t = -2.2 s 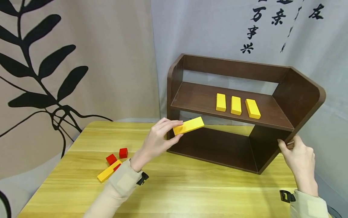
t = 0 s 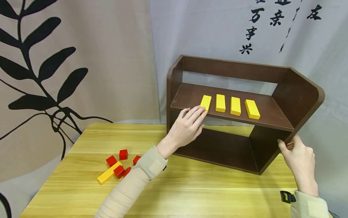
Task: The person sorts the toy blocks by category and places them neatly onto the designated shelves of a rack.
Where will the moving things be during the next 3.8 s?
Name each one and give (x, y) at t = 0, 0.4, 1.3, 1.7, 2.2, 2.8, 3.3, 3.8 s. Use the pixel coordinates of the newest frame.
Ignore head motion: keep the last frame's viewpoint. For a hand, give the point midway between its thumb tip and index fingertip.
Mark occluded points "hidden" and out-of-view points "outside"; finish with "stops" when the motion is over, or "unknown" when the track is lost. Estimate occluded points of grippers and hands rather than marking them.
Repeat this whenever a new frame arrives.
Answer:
left hand: (202, 118) (205, 118) (195, 132) (159, 144) (129, 162) (115, 169) (112, 170) (110, 171)

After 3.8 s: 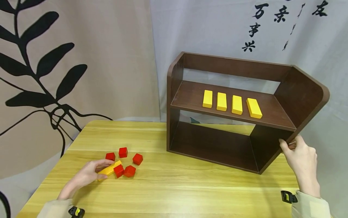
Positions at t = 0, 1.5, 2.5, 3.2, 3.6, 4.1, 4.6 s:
yellow rectangular block: (109, 171) (124, 151) (150, 131) (174, 116) (181, 110) (185, 106) (187, 105)
left hand: (110, 170) (119, 153) (146, 134) (168, 120) (176, 114) (180, 111) (183, 111)

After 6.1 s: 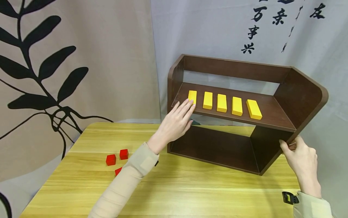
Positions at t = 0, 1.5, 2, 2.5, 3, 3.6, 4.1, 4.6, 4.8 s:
red cube: (136, 175) (136, 175) (136, 175) (136, 175) (137, 175) (145, 170) (160, 165) (180, 157) (188, 157)
left hand: (190, 113) (159, 142) (138, 165) (135, 171) (135, 175) (143, 169) (158, 164) (177, 158) (185, 157)

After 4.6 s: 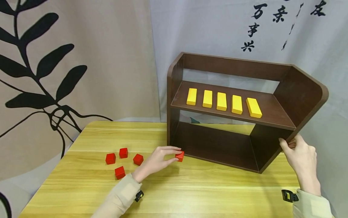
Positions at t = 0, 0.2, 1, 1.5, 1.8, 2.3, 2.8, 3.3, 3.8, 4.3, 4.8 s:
red cube: (179, 156) (187, 156) (213, 157) (219, 158) (220, 159) (225, 159) (231, 156) stops
left hand: (177, 156) (185, 156) (211, 156) (217, 158) (217, 159) (219, 162) (225, 164) (229, 165) (224, 163) (197, 157) (164, 151)

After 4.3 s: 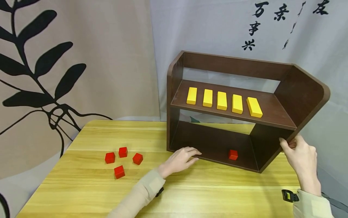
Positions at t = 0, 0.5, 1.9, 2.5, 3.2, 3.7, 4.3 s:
red cube: (138, 159) (138, 159) (138, 159) (145, 157) (158, 154) (172, 152) (190, 152)
left hand: (197, 156) (164, 151) (138, 159) (143, 155) (156, 154) (170, 152) (188, 153)

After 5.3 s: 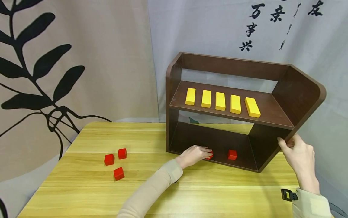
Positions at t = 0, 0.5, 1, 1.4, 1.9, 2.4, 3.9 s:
red cube: (209, 155) (209, 154) (211, 152) (218, 153) stops

